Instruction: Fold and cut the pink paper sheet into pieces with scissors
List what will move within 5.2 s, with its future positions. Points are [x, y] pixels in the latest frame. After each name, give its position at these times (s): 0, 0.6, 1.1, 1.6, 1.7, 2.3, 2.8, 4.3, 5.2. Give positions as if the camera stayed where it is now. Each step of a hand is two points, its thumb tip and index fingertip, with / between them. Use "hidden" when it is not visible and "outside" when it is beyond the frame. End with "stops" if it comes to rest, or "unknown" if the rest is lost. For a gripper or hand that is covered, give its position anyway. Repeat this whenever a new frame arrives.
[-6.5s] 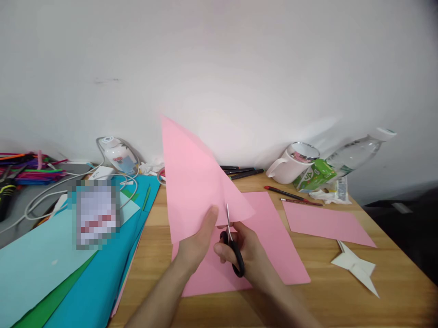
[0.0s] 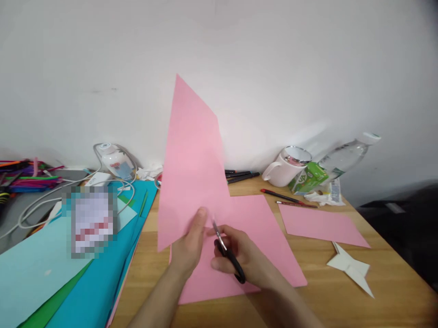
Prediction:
creased pink paper sheet: hidden [216, 187] [242, 182] [239, 182] [237, 186] [201, 172] [196, 169] [206, 180] [200, 188]
black-handled scissors: [224, 249] [267, 211] [299, 218] [292, 209] [288, 210] [220, 267] [216, 247] [236, 238] [234, 245]
right hand: [212, 272]/[213, 250] [262, 202]/[264, 201] [274, 203]/[292, 205] [270, 198]/[284, 198] [267, 198]/[279, 197] [204, 310]/[205, 261] [200, 265]/[211, 244] [223, 235]/[223, 227] [213, 245]/[213, 236]

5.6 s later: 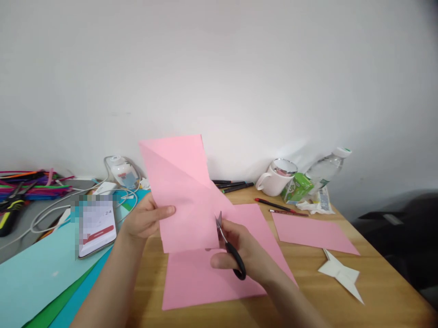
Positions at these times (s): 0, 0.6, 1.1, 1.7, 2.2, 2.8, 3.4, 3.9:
creased pink paper sheet: [188, 193] [182, 188] [190, 215] [195, 212] stops
black-handled scissors: [229, 246] [226, 231] [226, 239] stops
left hand: [176, 210]/[182, 198] [177, 203]/[180, 191] [187, 225]/[192, 214] [192, 225]/[196, 213] stops
right hand: [208, 264]/[213, 245] [212, 248]/[214, 236] [222, 255]/[220, 252] [227, 251]/[223, 250] [224, 250]/[219, 247] [225, 248]/[217, 248] [230, 247]/[215, 249] [229, 246]/[215, 249]

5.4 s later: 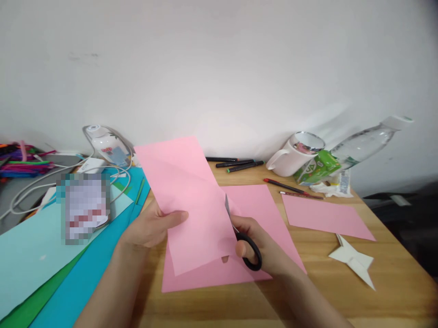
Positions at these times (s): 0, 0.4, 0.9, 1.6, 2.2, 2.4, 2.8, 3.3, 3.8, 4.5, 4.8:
left hand: [189, 214]/[190, 194] [189, 214]/[190, 196] [189, 214]/[193, 200] [189, 214]/[192, 198] [190, 214]/[194, 200] [191, 216]/[196, 202] [191, 217]/[197, 204] stops
right hand: [239, 250]/[227, 249] [238, 251]/[232, 249] [237, 253]/[226, 245] [236, 249]/[232, 250] [234, 248]/[230, 247] [235, 248]/[232, 248] [236, 250]/[220, 242] [236, 250]/[226, 243] [234, 248]/[229, 245] [236, 253]/[230, 244] [235, 251]/[227, 242]

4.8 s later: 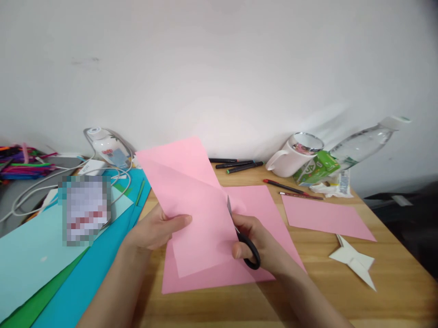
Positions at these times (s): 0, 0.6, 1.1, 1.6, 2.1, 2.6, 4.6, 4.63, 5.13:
creased pink paper sheet: [194, 203] [193, 204] [193, 204] [193, 203] [194, 204] [192, 209] [196, 216] [196, 216] [194, 191]
black-handled scissors: [239, 235] [238, 235] [238, 235] [238, 234] [238, 234] [239, 236] [244, 239] [245, 240] [246, 244]
left hand: [192, 219]/[199, 206] [191, 219]/[199, 205] [191, 219]/[198, 207] [191, 219]/[197, 207] [190, 219]/[194, 206] [192, 209]/[189, 191] [191, 215]/[190, 200] [191, 215]/[190, 201] unknown
right hand: [235, 252]/[227, 243] [234, 252]/[233, 247] [233, 250]/[232, 249] [234, 252]/[233, 249] [234, 250]/[232, 249] [235, 255]/[224, 246] [252, 260]/[228, 251] unknown

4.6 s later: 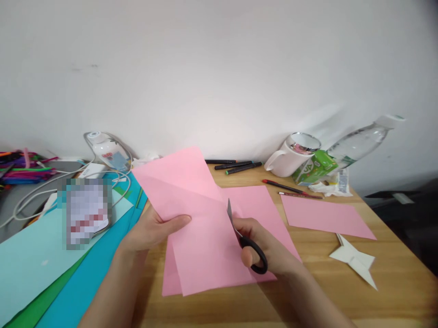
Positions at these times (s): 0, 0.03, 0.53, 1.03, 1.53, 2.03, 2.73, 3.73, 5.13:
creased pink paper sheet: [195, 217] [195, 217] [192, 193] [196, 229] [170, 183] [172, 183] [172, 180] [177, 185] [181, 187]
black-handled scissors: [242, 240] [242, 240] [244, 245] [265, 223] [273, 168] [251, 248] [248, 239] [241, 231] [241, 223]

